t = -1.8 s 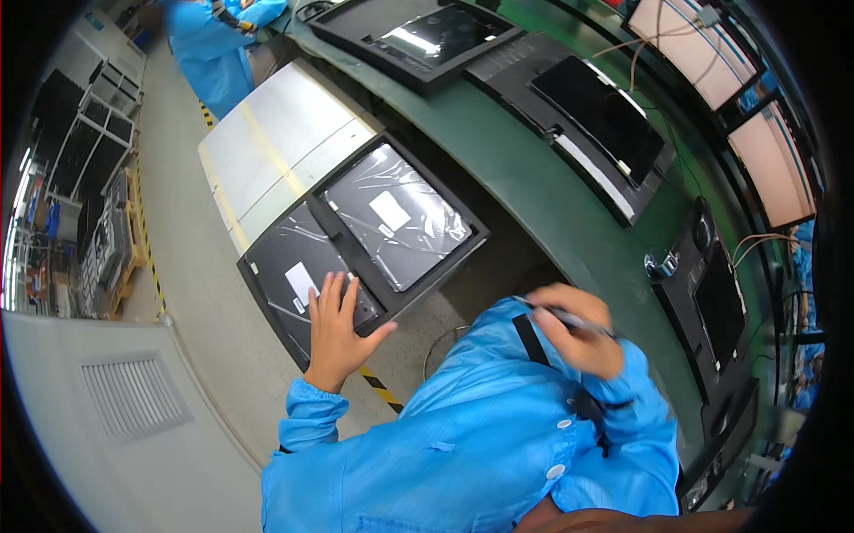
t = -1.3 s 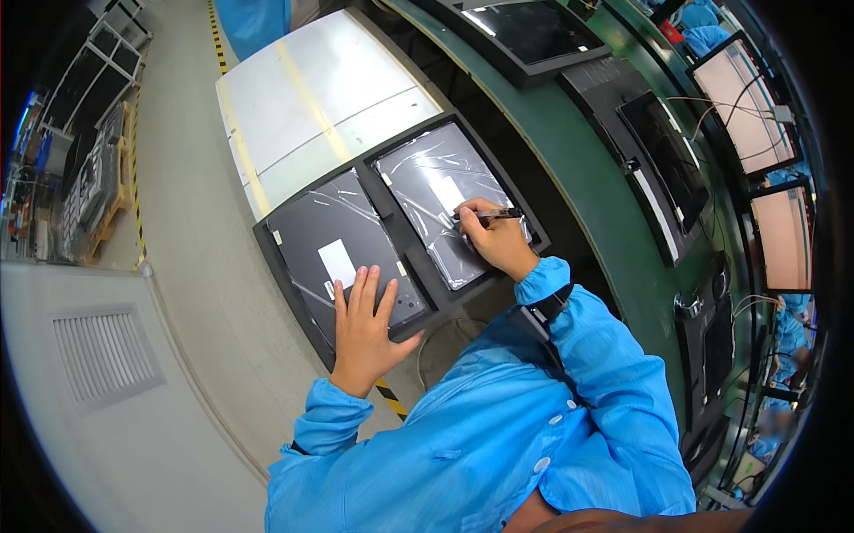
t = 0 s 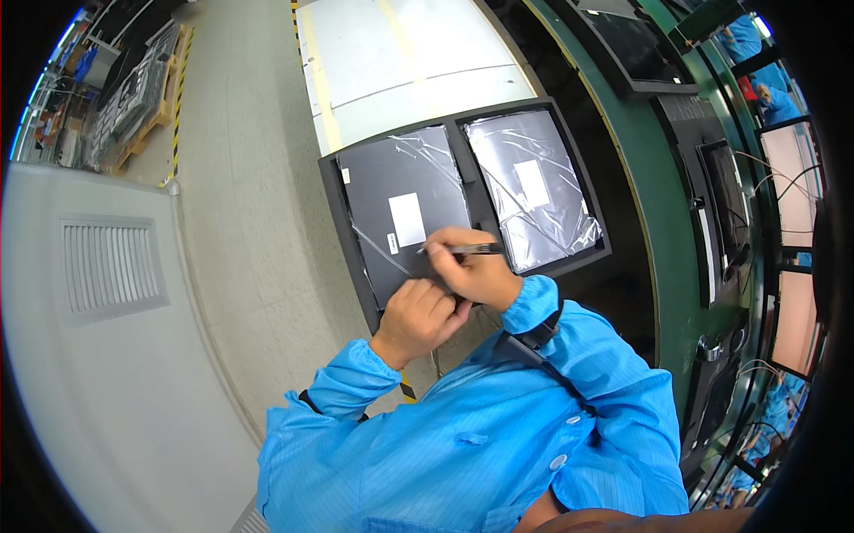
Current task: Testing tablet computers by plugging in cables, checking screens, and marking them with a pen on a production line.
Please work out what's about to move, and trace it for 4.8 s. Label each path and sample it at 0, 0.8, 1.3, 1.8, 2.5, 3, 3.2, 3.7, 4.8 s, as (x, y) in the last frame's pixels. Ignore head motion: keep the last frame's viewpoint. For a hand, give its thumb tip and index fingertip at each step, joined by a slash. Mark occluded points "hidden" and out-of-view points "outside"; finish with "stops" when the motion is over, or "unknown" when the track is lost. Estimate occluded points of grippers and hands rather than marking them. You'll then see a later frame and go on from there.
black pen: (464, 249) (639, 373) (655, 419) (655, 408) (649, 413) (706, 382) (701, 362) (699, 363) (660, 448)
black foam tray with two tablets: (467, 207) (471, 206) (421, 93) (419, 87) (428, 92) (430, 93) (438, 96) (433, 95) hidden
left hand: (466, 305)/(451, 293) (487, 289)/(471, 233) (438, 155)/(420, 105) (519, 107)/(499, 89) (516, 114)/(511, 104) (504, 113)/(505, 96) (512, 116)/(514, 97) (481, 124)/(477, 87) (578, 106)/(572, 81)
right hand: (432, 247)/(427, 243) (626, 356)/(635, 340) (655, 403)/(661, 393) (654, 389)/(661, 384) (648, 389)/(658, 384) (694, 371)/(718, 363) (691, 352)/(713, 341) (690, 350)/(710, 340) (660, 438)/(676, 440)

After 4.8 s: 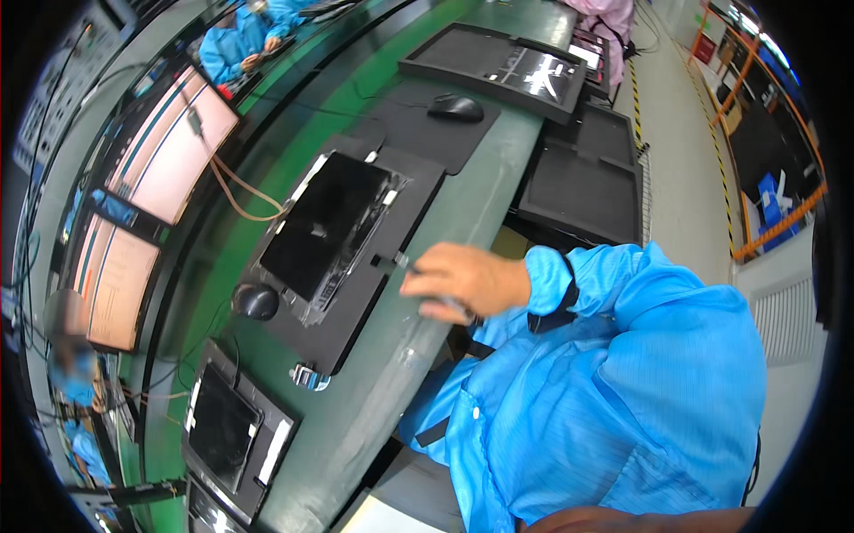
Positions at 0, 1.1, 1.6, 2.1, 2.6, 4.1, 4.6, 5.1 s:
black pen: (440, 293) (651, 146) (327, 414) (413, 334) (387, 316) (374, 318) stops
black foam tray: (584, 173) (583, 160) outside outside outside stops
tablet in plastic film: (222, 426) (222, 426) (222, 426) (222, 426) (222, 426) (227, 508) outside outside
black cable with plug: (235, 380) (235, 380) (235, 380) (235, 380) (235, 380) (228, 414) (280, 390) (280, 390)
left hand: outside (427, 422)/(332, 359) outside outside outside/(464, 523) (261, 517)/(227, 499) outside outside
right hand: (430, 306)/(412, 288) (644, 132)/(645, 116) (328, 419)/(300, 457) (419, 337)/(396, 343) (409, 288)/(397, 277) (237, 436)/(212, 438) (252, 306)/(229, 288) (262, 325)/(238, 300)

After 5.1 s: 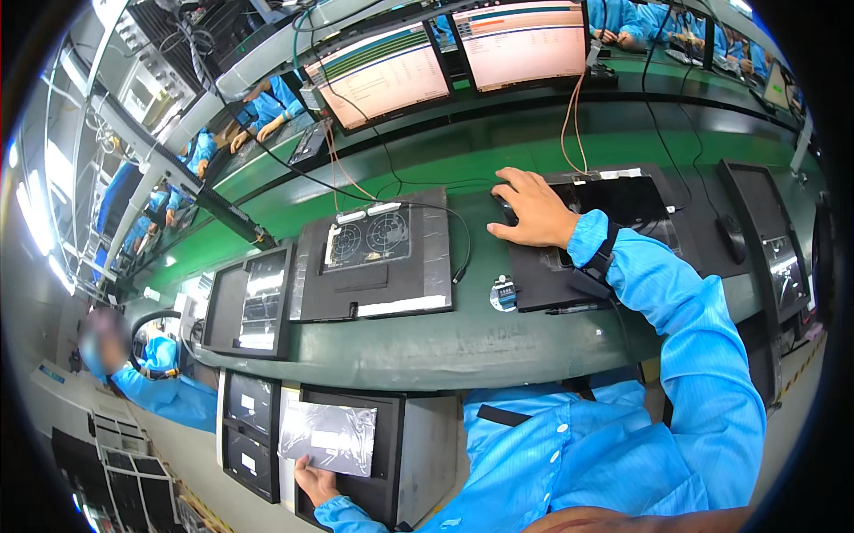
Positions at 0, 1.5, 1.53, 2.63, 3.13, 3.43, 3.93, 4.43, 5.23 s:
tablet in plastic film: (785, 273) (795, 266) (795, 267) (501, 342) (362, 329) (350, 339) (344, 331) (346, 334) (369, 251)
black cable with plug: (458, 276) (458, 276) (458, 276) (458, 276) (458, 276) (459, 274) (430, 297) (422, 317) (437, 234)
left hand: (304, 454)/(304, 440) (487, 408)/(493, 394) (486, 409)/(492, 395) (478, 386)/(481, 350) (387, 383)/(381, 341) (366, 371)/(360, 351) (354, 363)/(353, 346) (359, 365)/(357, 346) (380, 256)/(388, 248)
right hand: (496, 224)/(497, 190) (754, 243)/(768, 253) (756, 240)/(769, 254) (513, 250)/(518, 257) (429, 345)/(414, 338) (463, 271)/(460, 259) (439, 304)/(432, 290) (427, 328)/(423, 313) (432, 289)/(427, 233)

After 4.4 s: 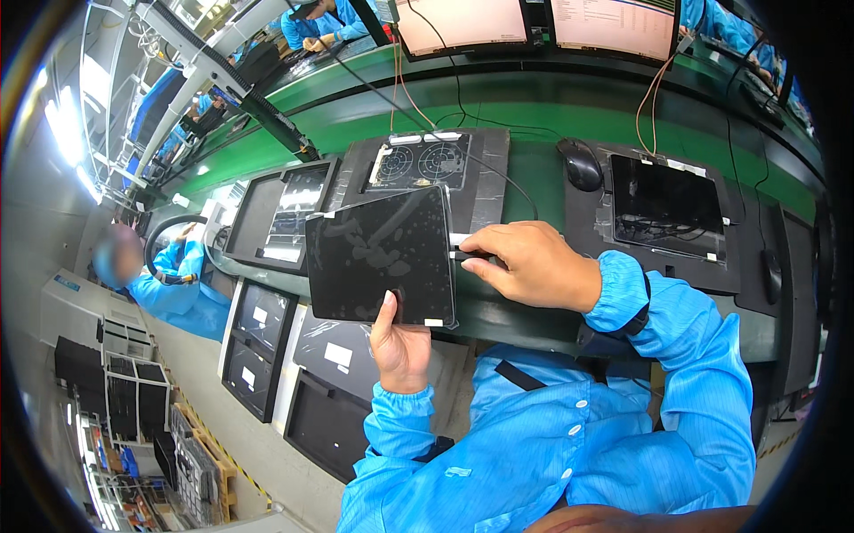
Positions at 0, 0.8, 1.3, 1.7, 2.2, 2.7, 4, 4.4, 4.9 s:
black pen: (622, 288) (622, 288) (622, 288) (622, 288) (622, 288) hidden (523, 378) (526, 376) (574, 340)
tablet in plastic film: (666, 207) (666, 207) (666, 207) (666, 207) (666, 207) (669, 209) (443, 319) (445, 330) (322, 428)
tablet in plastic film: (380, 259) (421, 177) stops
black cable with plug: (467, 255) (495, 173) stops
left hand: (387, 294)/(389, 273) (430, 185)/(439, 178) (425, 217)/(435, 229) (428, 234)/(395, 205) (565, 264)/(572, 240) (677, 258)/(677, 206) (440, 347)/(440, 326) (434, 352)/(436, 330) (301, 436)/(310, 425)
right hand: (471, 268)/(468, 251) (479, 229)/(484, 170) (479, 225)/(486, 180) (476, 229)/(487, 190) (728, 230)/(726, 209) (734, 218)/(736, 211) (492, 386)/(485, 372) (500, 382)/(495, 370) (551, 340)/(539, 332)

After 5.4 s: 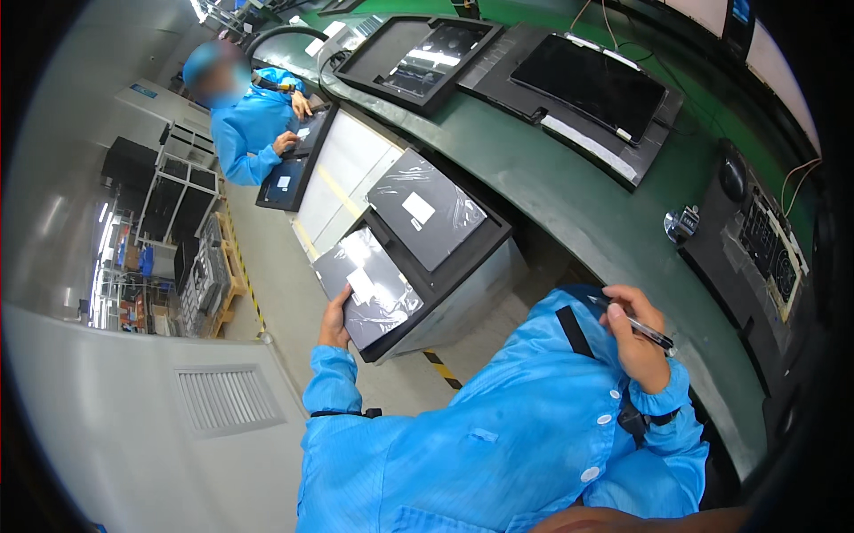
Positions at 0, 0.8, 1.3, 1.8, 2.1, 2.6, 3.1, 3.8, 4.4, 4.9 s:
black pen: (634, 324) (450, 231) (526, 242) (702, 246) (694, 238) (694, 235) (693, 255) (701, 265) (713, 253) (664, 299)
black foam tray: (414, 260) (414, 260) (414, 260) (414, 260) (414, 260) (414, 260) (414, 260) (403, 249) (353, 197) (355, 193)
tablet in plastic film: (427, 208) (427, 204) (426, 208) (441, 223) (441, 223) (441, 223) (441, 223) (433, 215) (377, 168) (377, 165)
tablet in plastic film: (368, 286) (387, 296) (387, 296) (387, 296) (387, 296) (387, 296) (387, 296) (364, 281) (324, 222) (332, 217)
left hand: (346, 285)/(348, 281) (397, 190)/(382, 182) (390, 196)/(379, 185) (390, 201)/(388, 197) (394, 197)/(386, 180) (404, 203)/(397, 187) (415, 204)/(399, 189) (446, 297)/(414, 263) (396, 214)/(370, 195) (658, 307)/(687, 271)
right hand: (607, 310)/(603, 298) (434, 235)/(435, 229) (506, 240)/(506, 220) (675, 239)/(697, 209) (671, 238)/(690, 210) (674, 239)/(691, 212) (684, 239)/(705, 202) (693, 244)/(710, 210) (685, 250)/(707, 226) (660, 318)/(683, 303)

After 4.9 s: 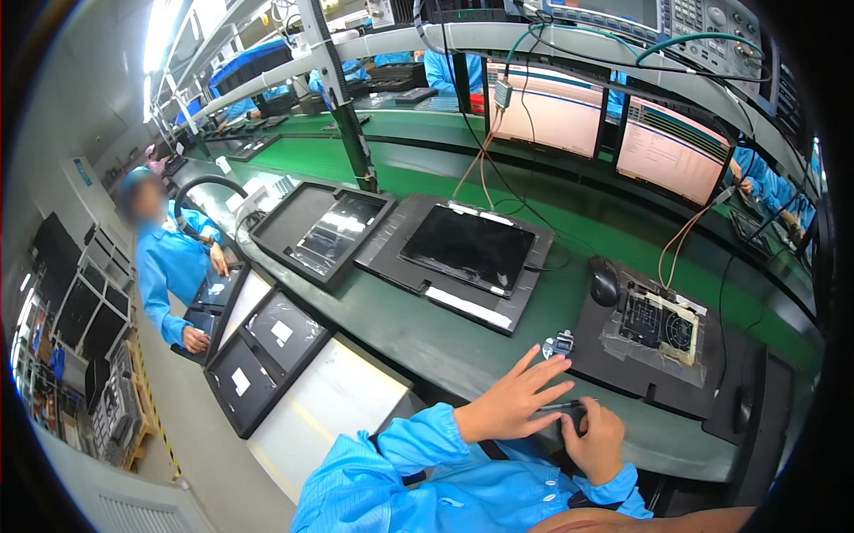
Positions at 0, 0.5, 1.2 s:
left hand: (553, 415)/(571, 380) (554, 412)/(568, 362) (560, 410)/(570, 371)
right hand: (561, 422)/(579, 403) (560, 423)/(569, 419) (739, 399)/(752, 385)

